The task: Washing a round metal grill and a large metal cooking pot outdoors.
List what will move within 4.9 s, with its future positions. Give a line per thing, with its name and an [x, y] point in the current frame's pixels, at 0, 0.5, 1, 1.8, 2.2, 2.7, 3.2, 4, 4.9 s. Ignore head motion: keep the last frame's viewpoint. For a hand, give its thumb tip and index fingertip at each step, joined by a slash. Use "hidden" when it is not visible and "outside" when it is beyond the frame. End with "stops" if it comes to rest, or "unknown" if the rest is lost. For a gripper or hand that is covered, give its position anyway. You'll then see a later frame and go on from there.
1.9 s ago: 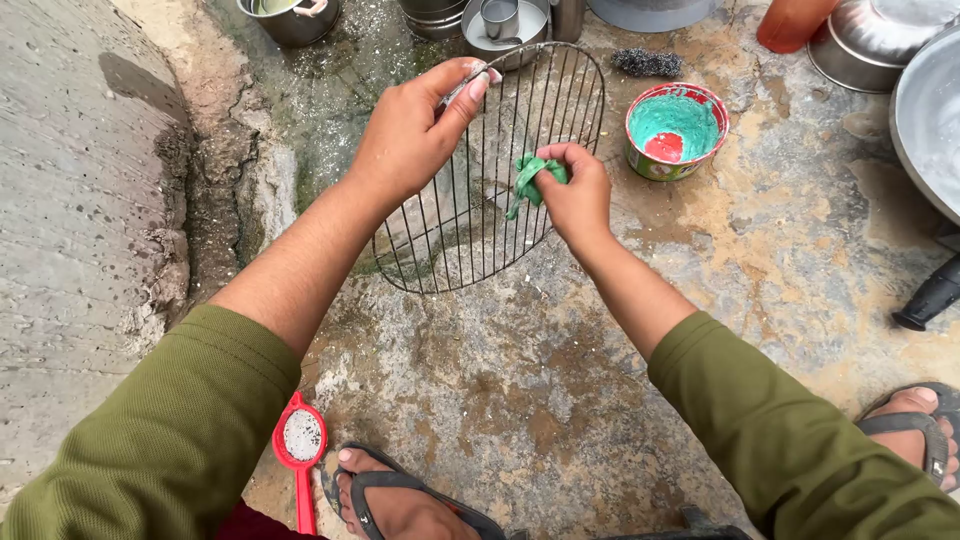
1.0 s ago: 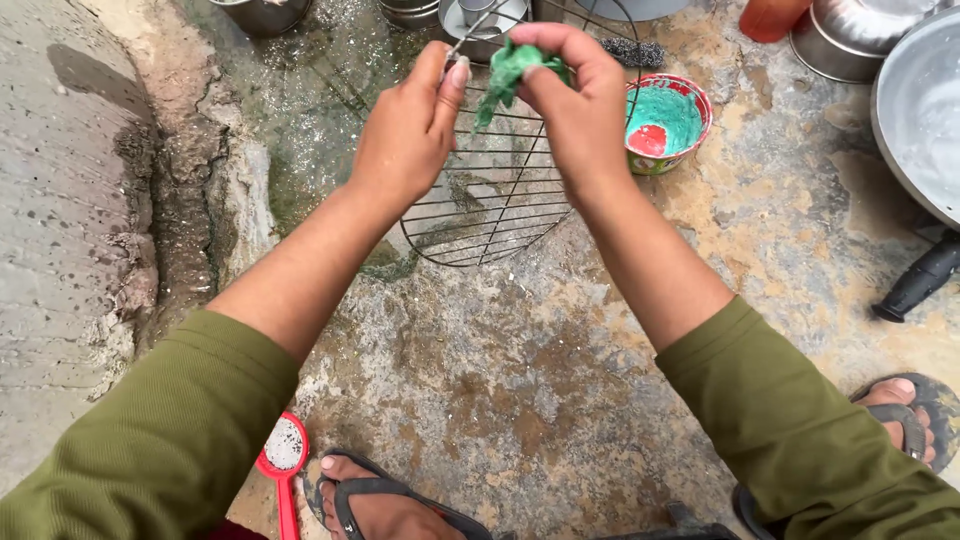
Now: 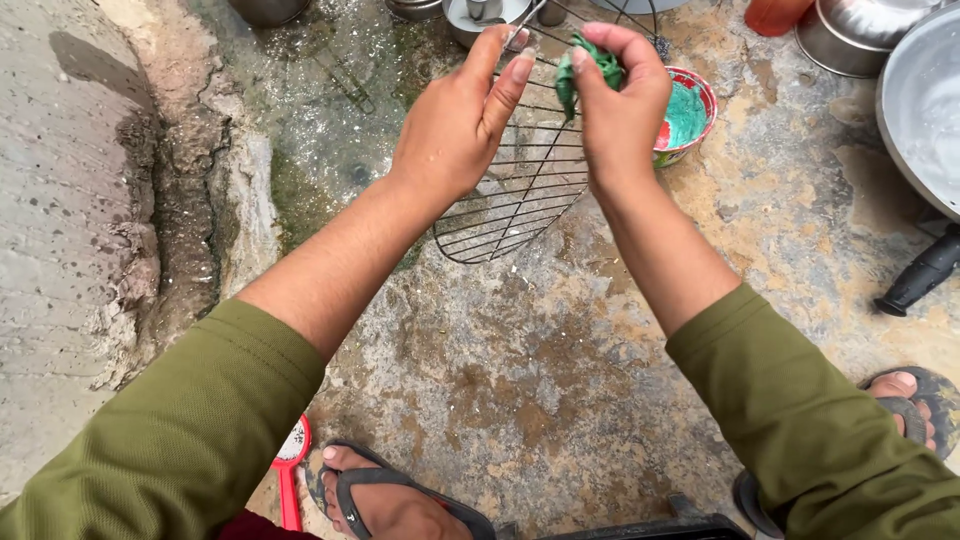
round wire grill: [546, 127] [544, 131] [510, 147] [519, 155] [507, 156] [519, 151] [517, 159] [500, 207] [494, 187]
green scrubbing cloth: [588, 71] [592, 72] [547, 93] [560, 80] [552, 90] [572, 118] [592, 177] [550, 202] [563, 209]
left hand: [526, 66]/[512, 33] [527, 79]/[502, 38] [520, 43]/[496, 41] [522, 36]/[524, 63] [514, 53]/[512, 32] [520, 88]/[539, 38] [512, 219]/[537, 190] [444, 256]/[405, 227] [401, 184]/[400, 191]
right hand: [575, 52]/[585, 33] [579, 62]/[620, 7] [520, 96]/[536, 41] [575, 68]/[584, 57] [528, 93]/[560, 67] [590, 76]/[597, 55] [595, 105]/[597, 128] [575, 248]/[551, 212] [575, 235]/[563, 226]

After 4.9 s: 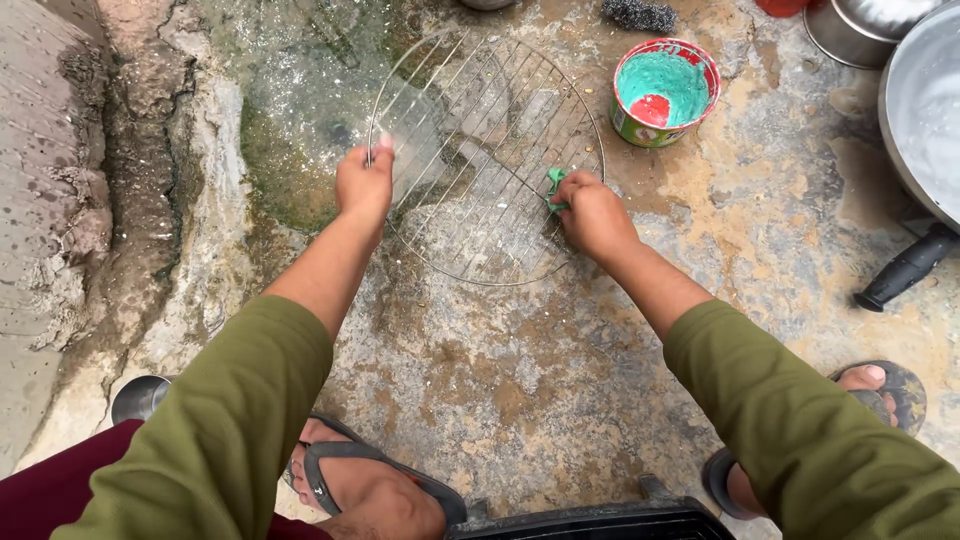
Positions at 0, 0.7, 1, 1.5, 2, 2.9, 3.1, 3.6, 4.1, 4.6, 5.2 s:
round wire grill: [486, 159] [481, 141] [485, 147] [502, 146] [495, 151] [508, 143] [509, 141] [507, 142] [512, 142] [507, 138] [511, 128]
green scrubbing cloth: [557, 187] [503, 105] [504, 120] [495, 128] [498, 92] [544, 34] [543, 23] [543, 29] [558, 24] [562, 18] [540, 48]
left hand: [387, 148]/[386, 156] outside/[453, 23] outside/[483, 12] outside/[533, 9] outside outside/[546, 4] outside outside/[555, 4] outside outside outside
right hand: [567, 215]/[555, 204] [498, 108]/[509, 82] [493, 118]/[502, 107] [479, 125]/[487, 113] [478, 71]/[490, 53] [534, 9]/outside outside [518, 11]/outside [543, 2]/outside [560, 20]/[571, 1] [539, 51]/[556, 33]

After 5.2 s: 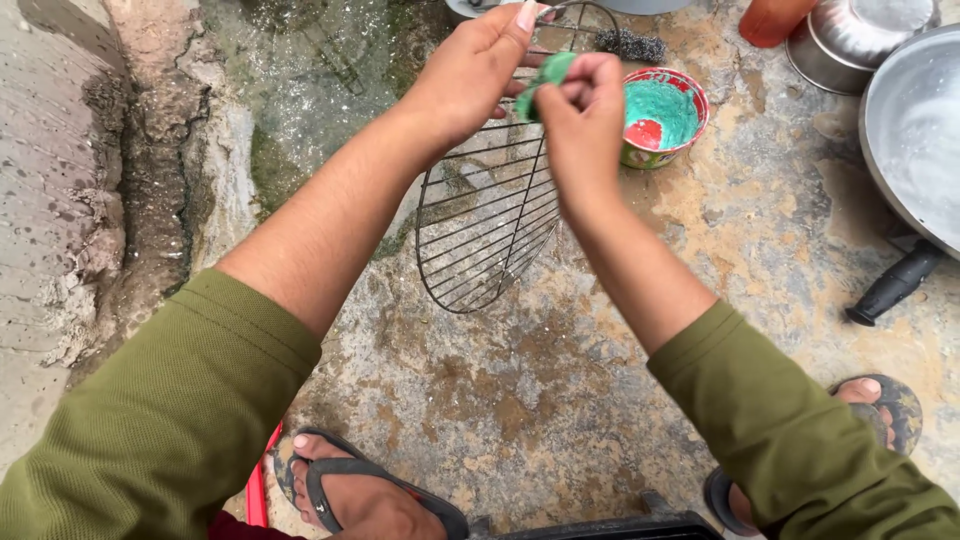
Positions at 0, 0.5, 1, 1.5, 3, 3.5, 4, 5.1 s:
green scrubbing cloth: [546, 84] [551, 111] [515, 159] [471, 194] [533, 192] [466, 256] [530, 211] [492, 250]
left hand: [528, 12]/[544, 9] [523, 22]/[544, 23] [518, 22]/[544, 21] [524, 38]/[535, 30] [538, 43]/[552, 57] [513, 38]/[520, 37] [523, 41]/[542, 53] [517, 58]/[527, 70]
right hand: [545, 87]/[561, 70] [553, 112]/[558, 103] [517, 148]/[526, 133] [481, 197]/[480, 176] [529, 202]/[542, 180] [475, 261]/[468, 242] [526, 215]/[535, 197] [492, 258]/[499, 247]

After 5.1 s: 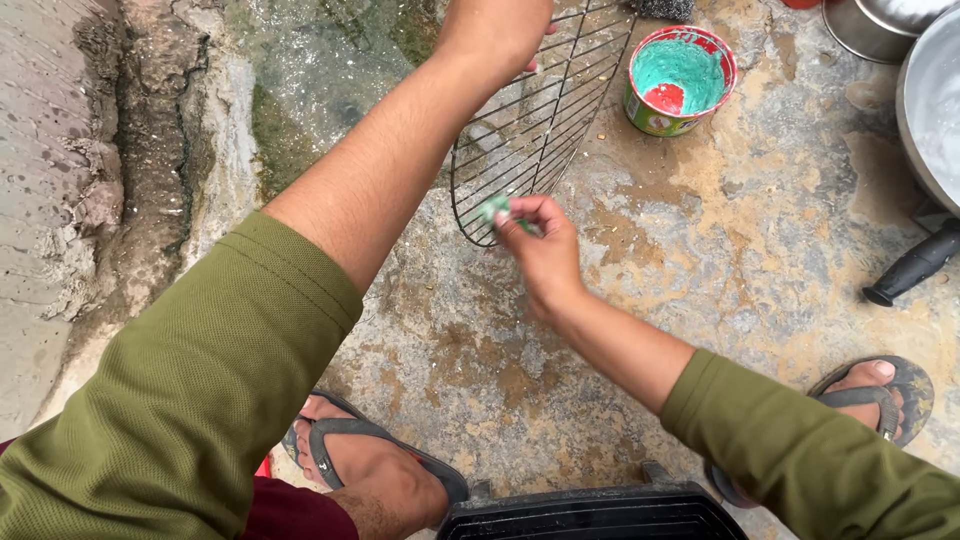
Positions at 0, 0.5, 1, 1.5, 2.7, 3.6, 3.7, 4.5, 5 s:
round wire grill: [542, 99] [540, 99] [545, 100] [541, 101] [537, 78] [504, 115] [511, 110] [518, 109] [518, 105]
green scrubbing cloth: [499, 212] [505, 210] [526, 207] [527, 224] hidden outside [597, 3] [570, 67] [629, 43]
left hand: outside/[547, 10] outside/[538, 11] outside/[548, 30] outside/[544, 13] outside outside outside outside outside
right hand: [499, 220]/[506, 209] [502, 219]/[512, 213] [523, 216]/[533, 212] [531, 228]/[541, 220] unknown

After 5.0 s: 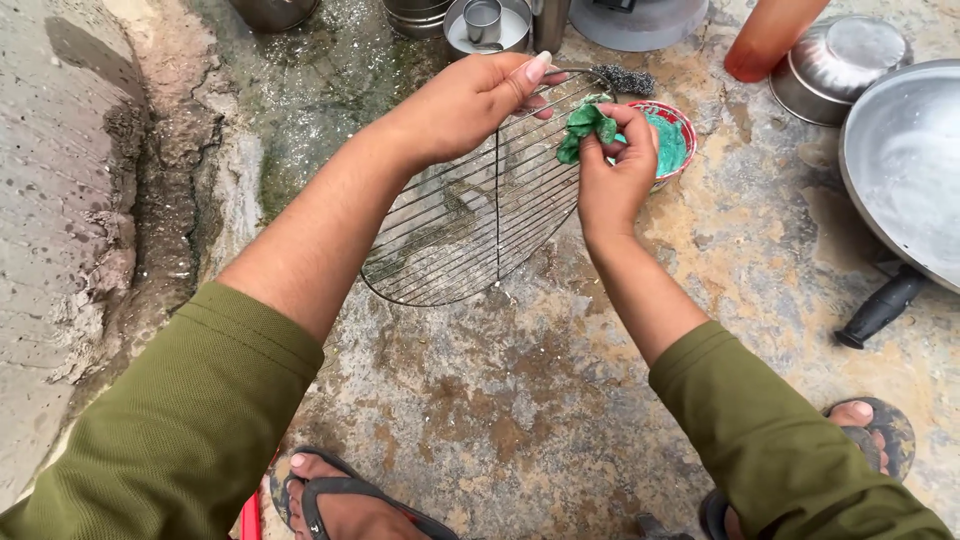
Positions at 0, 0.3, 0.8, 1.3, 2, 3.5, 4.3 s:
green scrubbing cloth: [585, 131] [502, 171] [561, 172] [577, 159] [511, 197] [551, 197] [562, 198]
left hand: [547, 64]/[562, 80] [533, 52]/[547, 70] [546, 61]/[560, 76] [524, 56]/[539, 69] [528, 60]/[535, 70] [537, 57]/[546, 66] [535, 61]/[543, 65]
right hand: [581, 129]/[596, 113] [519, 184]/[516, 167] [564, 178]/[568, 165] [571, 164]/[575, 150] [503, 206]/[506, 196] [551, 208]/[553, 194] [555, 210]/[567, 192]

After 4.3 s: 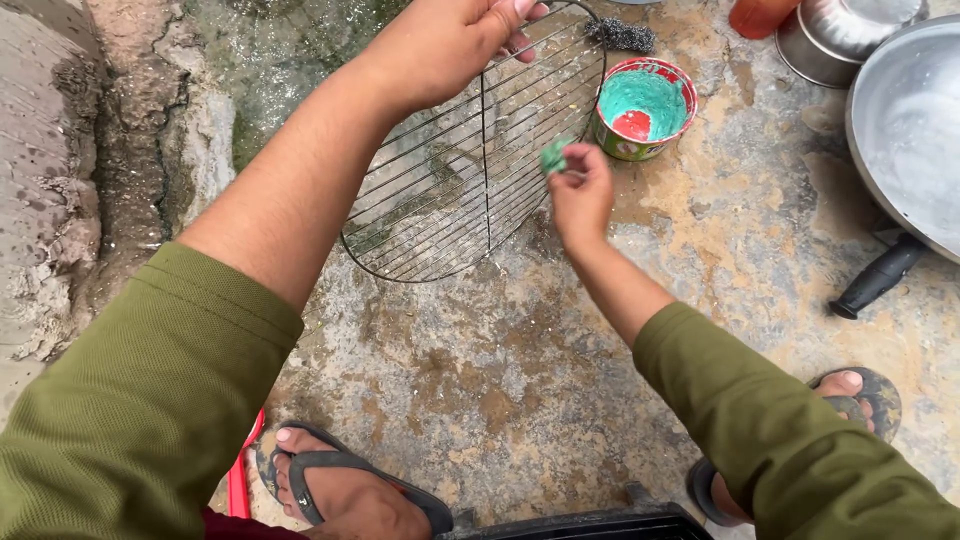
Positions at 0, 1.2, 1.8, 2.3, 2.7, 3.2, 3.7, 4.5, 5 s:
round wire grill: [474, 143] [458, 131] [481, 132] stops
green scrubbing cloth: [555, 158] [493, 192] [530, 196] [572, 168] [493, 232] [604, 151] [592, 21] [572, 30] [560, 40]
left hand: outside/[534, 4] outside/[502, 11] [536, 1]/[547, 10] [527, 2]/[538, 11] outside/[531, 17] [529, 10]/[510, 25] stops
right hand: [548, 171]/[561, 152] [495, 204]/[501, 196] [524, 208]/[534, 204] [565, 185]/[581, 170] [493, 246]/[499, 237] [612, 145]/[611, 138] [596, 29]/[591, 5] [580, 35]/[578, 15] [592, 25]/[586, 13]

